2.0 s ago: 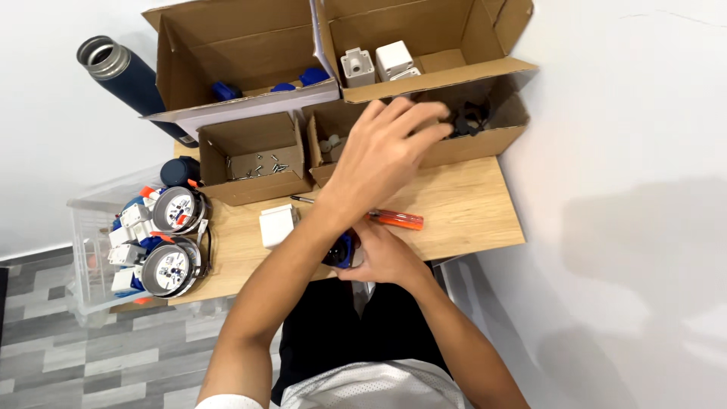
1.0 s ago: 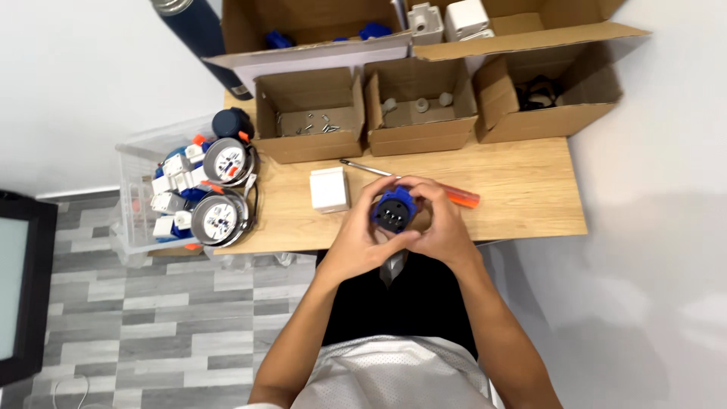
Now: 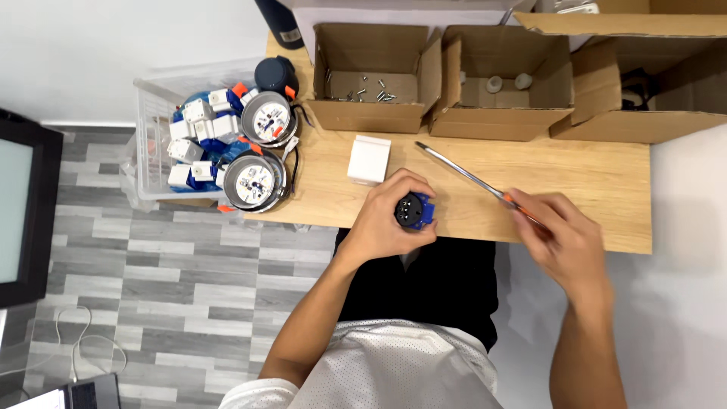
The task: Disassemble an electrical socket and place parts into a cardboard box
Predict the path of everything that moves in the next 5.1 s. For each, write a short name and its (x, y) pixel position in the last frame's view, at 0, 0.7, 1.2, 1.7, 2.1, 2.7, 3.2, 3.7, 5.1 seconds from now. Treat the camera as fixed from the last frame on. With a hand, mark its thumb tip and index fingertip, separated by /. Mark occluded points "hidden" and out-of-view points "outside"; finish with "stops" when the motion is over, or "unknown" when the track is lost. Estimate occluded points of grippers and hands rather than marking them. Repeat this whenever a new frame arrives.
blue socket with flip lid and black back: (415, 211) (412, 223) (410, 229) stops
orange-handled screwdriver: (498, 194) (513, 264) (508, 271) (505, 272) (506, 274) stops
left hand: (431, 222)/(433, 198) (437, 231)/(432, 218) (427, 232)/(432, 223) (427, 232)/(432, 228) (426, 233)/(432, 229) (428, 236)/(432, 230) stops
right hand: (520, 207)/(514, 194) (536, 279)/(537, 268) (527, 280)/(529, 272) (522, 282)/(530, 273) (525, 289)/(532, 273) (523, 285)/(534, 278) (520, 288)/(532, 280) (520, 294)/(523, 275) (522, 288)/(534, 277)

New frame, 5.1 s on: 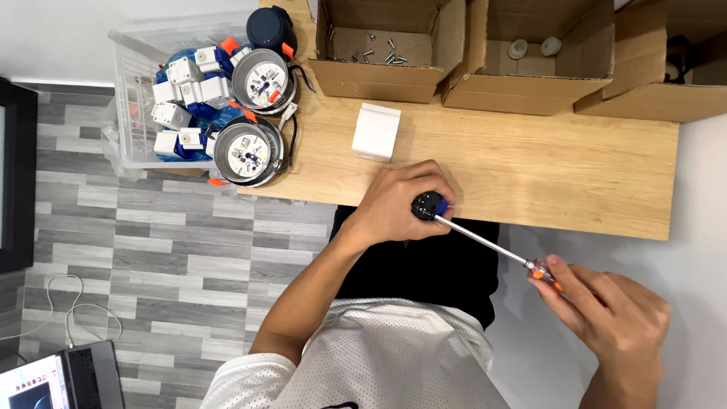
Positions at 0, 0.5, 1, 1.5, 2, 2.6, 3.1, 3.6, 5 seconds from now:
blue socket with flip lid and black back: (429, 206) (430, 205) (435, 198) (446, 187) (452, 175) (440, 179) (450, 178) stops
orange-handled screwdriver: (519, 260) (516, 261) (556, 240) (535, 175) (528, 161) stops
left hand: (443, 218)/(447, 210) (443, 218)/(446, 210) (459, 208)/(455, 190) (455, 204)/(466, 165) (442, 161)/(475, 135) (416, 140)/(468, 140) (433, 150)/(476, 143) (424, 152)/(472, 128) (440, 165)/(460, 130)
right hand: (538, 270)/(553, 259) (532, 276)/(542, 269) (567, 263)/(582, 241) (549, 192)/(561, 177) (497, 191)/(512, 159) (431, 199)/(466, 159) (495, 132)/(509, 119) (492, 142)/(482, 125) (426, 210)/(461, 143)

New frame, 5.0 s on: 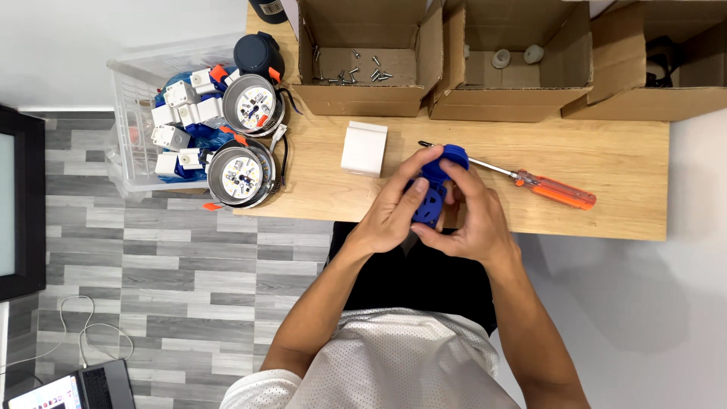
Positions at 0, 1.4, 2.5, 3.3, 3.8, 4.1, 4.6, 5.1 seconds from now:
left hand: (423, 184)/(440, 149) (439, 199)/(441, 143) (420, 215)/(443, 153) (430, 218)/(437, 153) (436, 223)/(434, 157) (444, 225)/(440, 154) (434, 226)/(434, 150) (438, 225)/(435, 141)
right hand: (415, 227)/(444, 161) (410, 218)/(433, 169) (413, 220)/(434, 185) (436, 211)/(432, 187) (432, 209)/(430, 199) (427, 211)/(427, 196) (419, 218)/(444, 219) (415, 224)/(460, 224)

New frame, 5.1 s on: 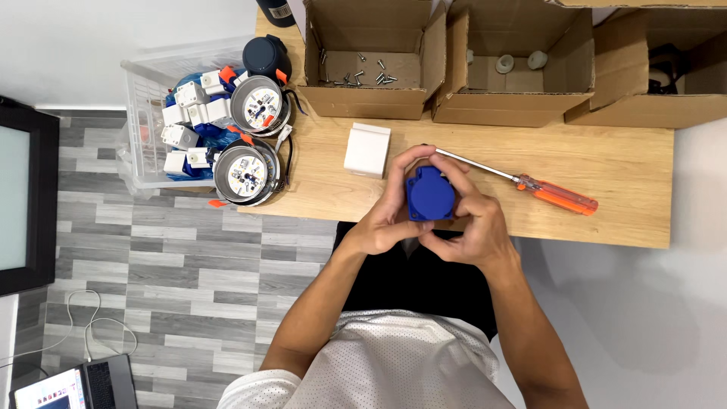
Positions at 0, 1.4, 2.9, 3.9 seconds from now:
left hand: (438, 226)/(436, 144) (416, 207)/(434, 144) (416, 203)/(429, 153) (436, 197)/(432, 148)
right hand: (416, 226)/(461, 227) (427, 207)/(412, 192) (434, 211)/(446, 180) (430, 208)/(442, 178)

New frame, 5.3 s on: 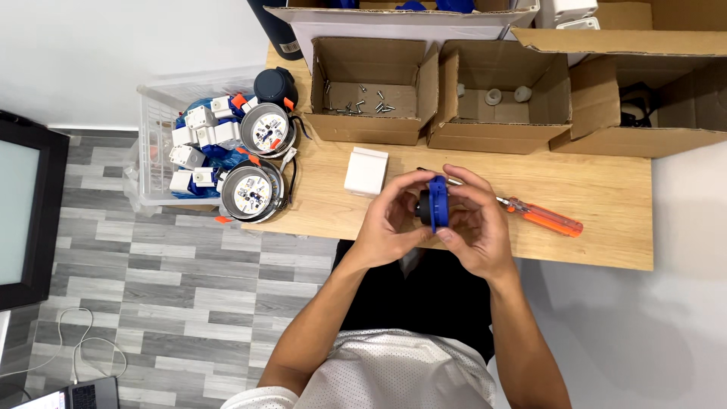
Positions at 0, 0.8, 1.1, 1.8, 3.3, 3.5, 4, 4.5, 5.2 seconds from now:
blue socket with flip lid and black back: (434, 204) (436, 200) (438, 199) (439, 197) (439, 198) (437, 200) (444, 206) (446, 209) (449, 210)
left hand: (449, 235)/(435, 173) (432, 220)/(432, 173) (434, 216)/(433, 174) (441, 219)/(433, 173) (437, 218)/(444, 190) (430, 220)/(435, 179) (437, 229)/(440, 185) (447, 231)/(436, 187) (454, 236)/(442, 182)
right hand: (438, 229)/(450, 188) (446, 220)/(450, 183) (452, 217)/(452, 175) (454, 216)/(459, 170) (429, 220)/(456, 168) (432, 219)/(448, 168) (460, 218)/(442, 173) (466, 218)/(438, 180) (467, 217)/(444, 185)

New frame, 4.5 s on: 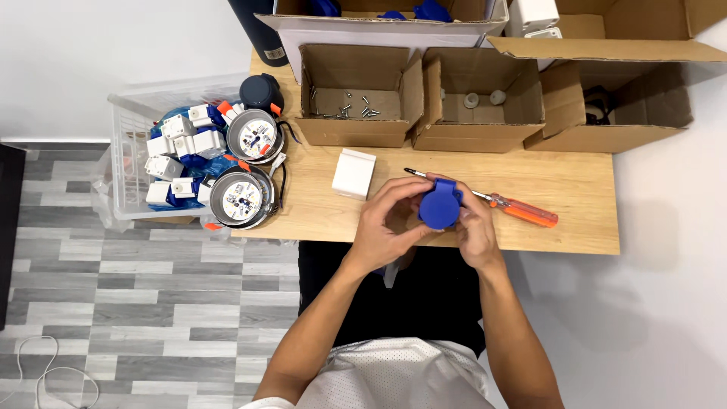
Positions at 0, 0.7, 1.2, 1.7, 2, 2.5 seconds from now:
blue socket with flip lid and black back: (440, 204) (442, 205) (442, 205) (454, 175) (485, 11) hidden
white plastic socket housing: (353, 174) (353, 174) (353, 174) (355, 177) (357, 175) (369, 181)
left hand: (442, 225)/(430, 184) (449, 229)/(435, 179) (447, 227)/(440, 187) (372, 197)/(377, 172) (370, 184)/(353, 157) (372, 192)/(354, 150)
right hand: (458, 213)/(430, 178) (459, 211)/(435, 183) (450, 220)/(439, 181) (438, 191)/(448, 158) (478, 28)/(493, 0) (399, 107)/(392, 93)

